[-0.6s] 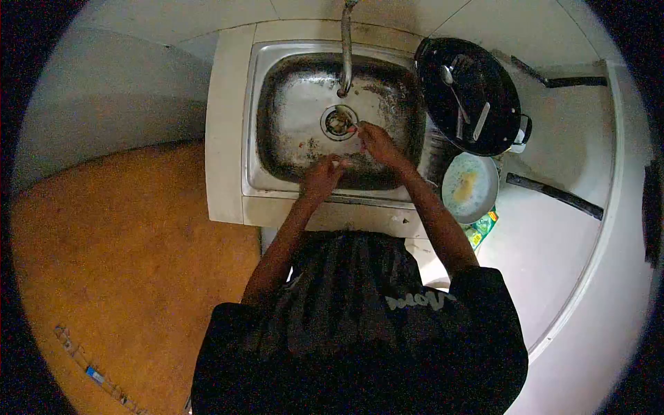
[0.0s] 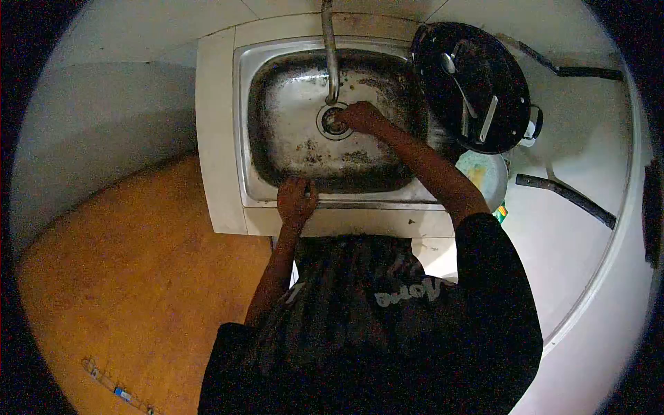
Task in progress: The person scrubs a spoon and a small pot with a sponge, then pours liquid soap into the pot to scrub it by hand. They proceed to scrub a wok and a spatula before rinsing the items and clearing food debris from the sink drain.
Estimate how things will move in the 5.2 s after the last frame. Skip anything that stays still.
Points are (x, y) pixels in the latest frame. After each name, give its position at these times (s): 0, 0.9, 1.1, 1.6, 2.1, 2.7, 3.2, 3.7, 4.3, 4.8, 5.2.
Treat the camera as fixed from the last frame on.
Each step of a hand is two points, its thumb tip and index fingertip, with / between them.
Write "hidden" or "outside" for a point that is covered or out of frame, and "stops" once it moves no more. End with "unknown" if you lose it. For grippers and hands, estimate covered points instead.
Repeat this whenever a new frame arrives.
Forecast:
round metal sink strainer with food scraps: (334, 121) (334, 121) (334, 121) (334, 121) (334, 121) (334, 121) (334, 121) (335, 122) (336, 122) (333, 121) (316, 124)
small thin metal utensil: (339, 135) (323, 143) (323, 126) hidden hidden (338, 124) (340, 124) hidden hidden (360, 124) (410, 142)
left hand: (311, 181)/(305, 178) (310, 181)/(306, 179) (309, 180)/(304, 178) (311, 181)/(306, 180) (309, 181)/(304, 180) (309, 182)/(305, 179) (324, 146)/(314, 141) (325, 123)/(321, 117) (330, 123)/(324, 120) (323, 122)/(317, 123) (307, 125)/(304, 126)
right hand: (346, 118)/(344, 117) (330, 134)/(333, 128) (330, 124)/(332, 118) (341, 125)/(339, 125) (338, 122)/(334, 114) (340, 122)/(339, 122) (350, 127)/(334, 121) (345, 126)/(340, 119) (344, 125)/(333, 120) (365, 133)/(361, 125) (412, 157)/(412, 140)

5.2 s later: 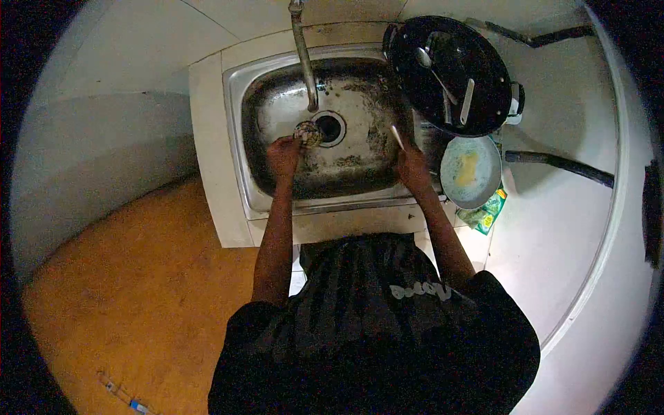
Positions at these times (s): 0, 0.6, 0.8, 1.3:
round metal sink strainer with food scraps: (307, 134) (296, 158) (300, 164) (311, 178)
small thin metal utensil: (398, 139) (418, 149) (413, 163) (404, 195)
left hand: (299, 136)/(296, 137) (283, 163)/(278, 162) (287, 168)/(283, 167) (296, 182)/(291, 179)
right hand: (402, 153)/(400, 136) (412, 163)/(420, 138) (421, 181)/(416, 157) (424, 200)/(413, 187)

